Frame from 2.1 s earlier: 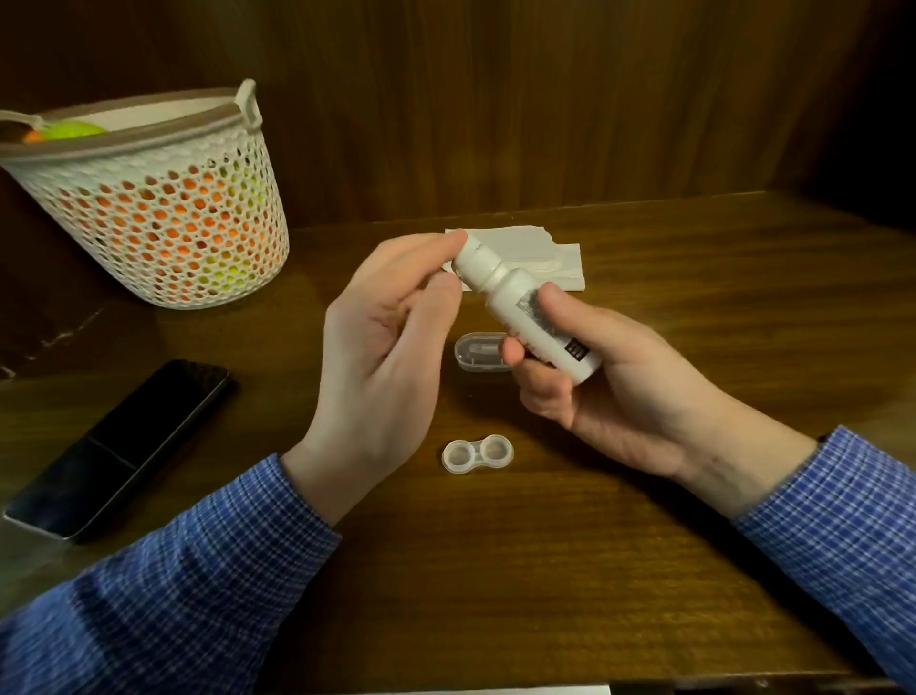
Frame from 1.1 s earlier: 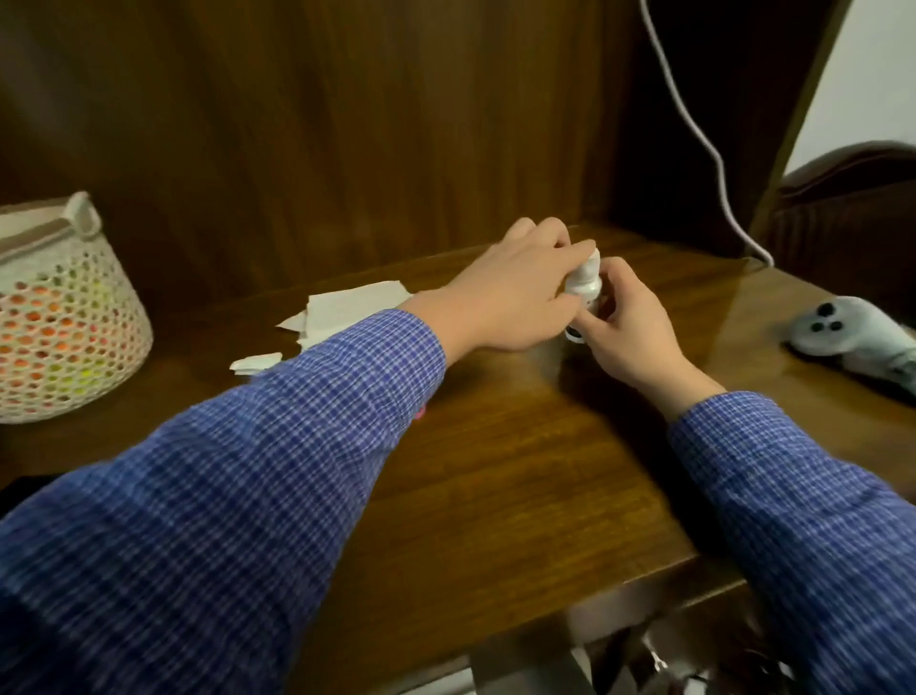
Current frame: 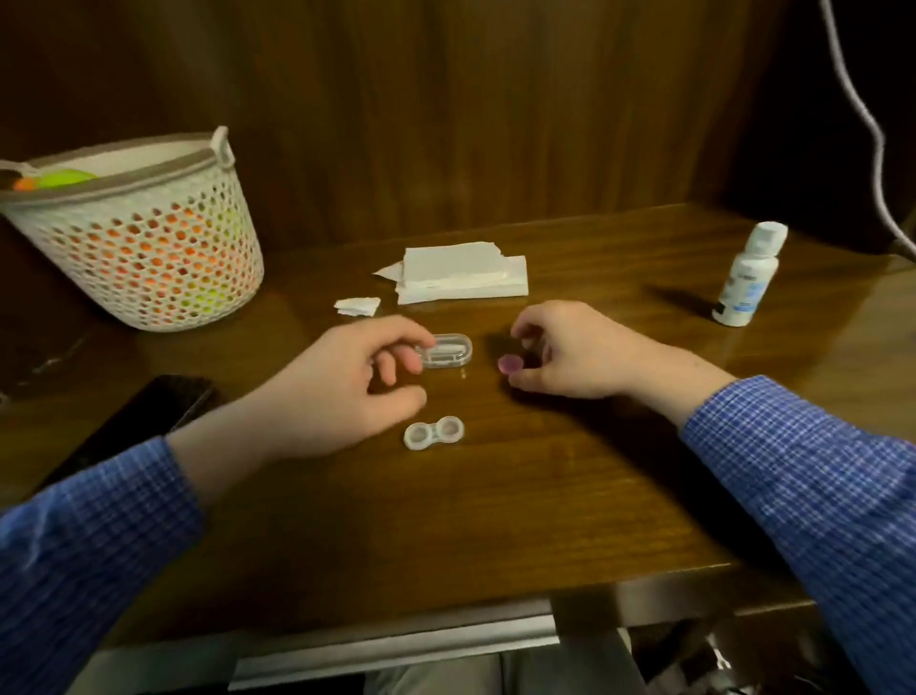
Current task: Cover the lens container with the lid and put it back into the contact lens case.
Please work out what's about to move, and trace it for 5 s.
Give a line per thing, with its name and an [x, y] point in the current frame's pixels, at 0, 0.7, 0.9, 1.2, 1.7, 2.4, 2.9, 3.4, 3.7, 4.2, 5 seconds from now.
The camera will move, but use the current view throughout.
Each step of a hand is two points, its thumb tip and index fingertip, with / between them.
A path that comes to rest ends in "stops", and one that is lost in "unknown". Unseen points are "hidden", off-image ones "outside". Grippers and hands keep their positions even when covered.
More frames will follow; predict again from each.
round pink lid: [510, 364] [465, 382] [448, 404] [445, 424] [445, 429] [446, 429] [444, 425] stops
left hand: [420, 394]/[442, 345] [429, 452]/[435, 358] [428, 450]/[431, 353] [428, 446]/[433, 360] [430, 441]/[433, 359] stops
right hand: [496, 372]/[504, 330] [464, 399]/[456, 378] [448, 419]/[449, 406] [447, 442]/[446, 432] [446, 444]/[441, 432] [449, 441]/[434, 427] [434, 448]/[440, 431] [442, 445]/[449, 438] [438, 446]/[448, 441] stops

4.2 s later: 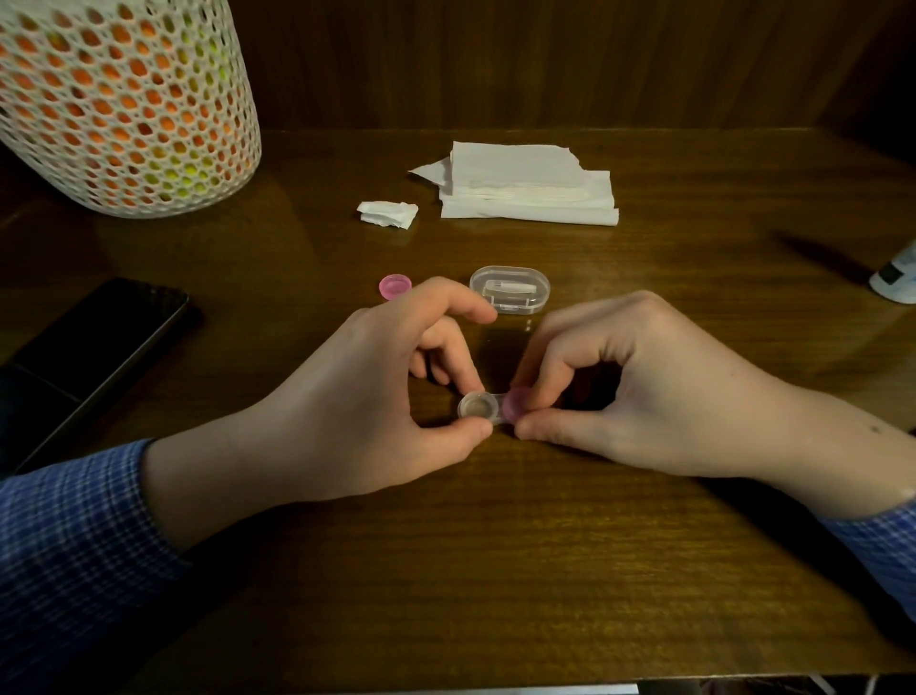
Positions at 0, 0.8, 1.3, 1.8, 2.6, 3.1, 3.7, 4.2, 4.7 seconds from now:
white twin-well lens container: [499, 408] [498, 406] [496, 406] [496, 408] [489, 406] [477, 399] [455, 405] stops
round pink lid: [520, 404] [517, 400] [516, 401] [512, 405] [504, 400] [484, 379] [437, 388] stops
round pink lid: [395, 287] [395, 287] [395, 287] [395, 287] [395, 287] [395, 287] [395, 287] [396, 288] [506, 291]
left hand: [504, 425]/[512, 313] [507, 423]/[511, 311] [505, 422]/[505, 315] [503, 425]/[503, 322] [506, 432]/[508, 287] [444, 418]/[488, 287] [447, 415]/[457, 283] [438, 416]/[449, 341] [438, 411]/[468, 379]
right hand: [518, 434]/[526, 426] [511, 431]/[523, 427] [515, 433]/[519, 425] [514, 430]/[519, 425] [497, 423]/[506, 411] [524, 393]/[504, 365] [476, 258]/[455, 234] [374, 297]/[348, 266] [492, 312]/[490, 284]

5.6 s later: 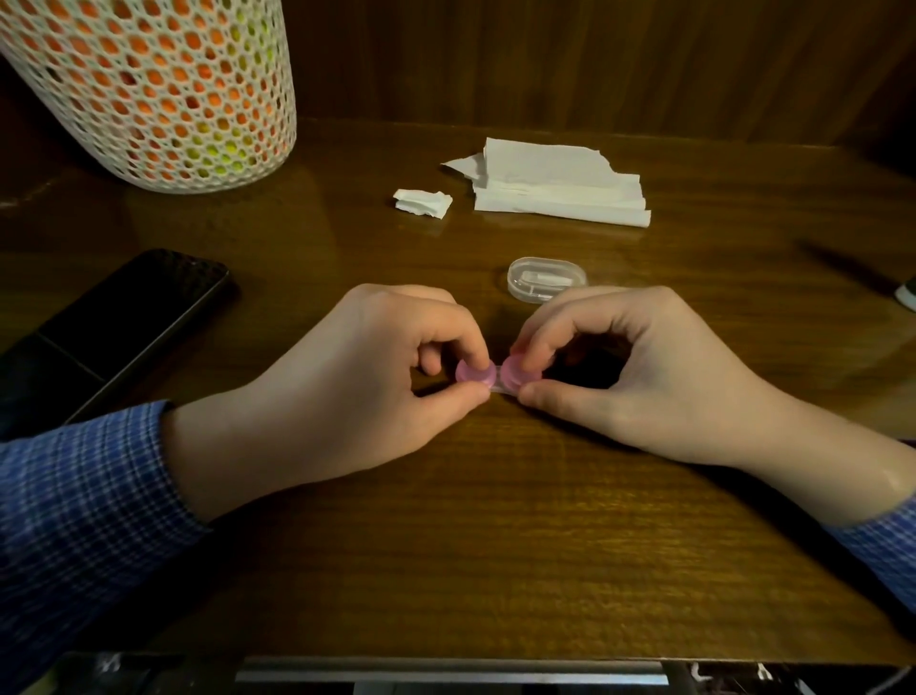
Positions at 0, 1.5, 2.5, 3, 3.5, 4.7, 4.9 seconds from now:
round pink lid: [520, 373] [519, 374] [518, 378] [512, 383] [508, 382] [530, 388] [530, 388]
left hand: [495, 389]/[501, 373] [495, 392]/[504, 372] [500, 384]/[512, 371] [501, 387]/[509, 375] [496, 381]/[504, 372] [521, 311]/[533, 246] [522, 311]/[527, 260]
right hand: [521, 395]/[518, 375] [514, 395]/[521, 394] [511, 401]/[511, 394] [505, 404]/[509, 396] [503, 407]/[508, 399] [546, 304]/[546, 272] [543, 305]/[534, 278]

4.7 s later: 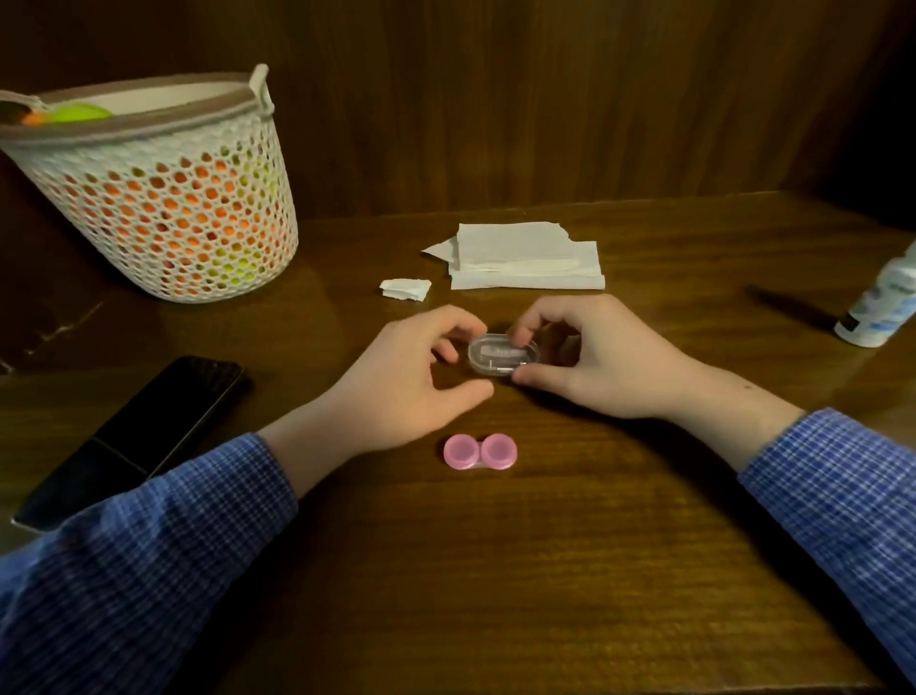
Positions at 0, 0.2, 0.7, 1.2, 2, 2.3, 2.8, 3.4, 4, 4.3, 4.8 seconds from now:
white twin-well lens container: [479, 456] [479, 456] [479, 456] [479, 456] [479, 456] [491, 421] [498, 362] [498, 359] [506, 375] [502, 366] [496, 379]
round pink lid: [461, 451] [461, 451] [461, 451] [461, 451] [461, 451] [471, 418] [480, 359] [479, 354] [489, 370] [485, 362] [479, 377]
round pink lid: [499, 451] [499, 451] [499, 451] [499, 451] [499, 451] [512, 416] [511, 362] [517, 359] [520, 379] [515, 369] [512, 379]
clear hinged contact lens case: [502, 354] [495, 360] [494, 363] [493, 360] [484, 350] [486, 349] [495, 359] [496, 354] [505, 369] [501, 360] [496, 375]
left hand: [488, 382]/[494, 324] [490, 381]/[489, 337] [488, 385]/[485, 346] [482, 389]/[474, 330] [472, 382]/[453, 306] [471, 384]/[453, 307] [485, 387]/[468, 314] [480, 380]/[470, 302] [495, 394]/[486, 300] [489, 383]/[487, 318] [488, 391]/[498, 349]
right hand: [510, 374]/[507, 345] [502, 378]/[495, 354] [492, 380]/[481, 364] [489, 367]/[485, 354] [491, 469]/[486, 442] [508, 421]/[494, 408] [511, 357]/[494, 347] [520, 343]/[532, 290] [497, 373]/[505, 332] [504, 352]/[501, 336] [514, 367]/[501, 366]

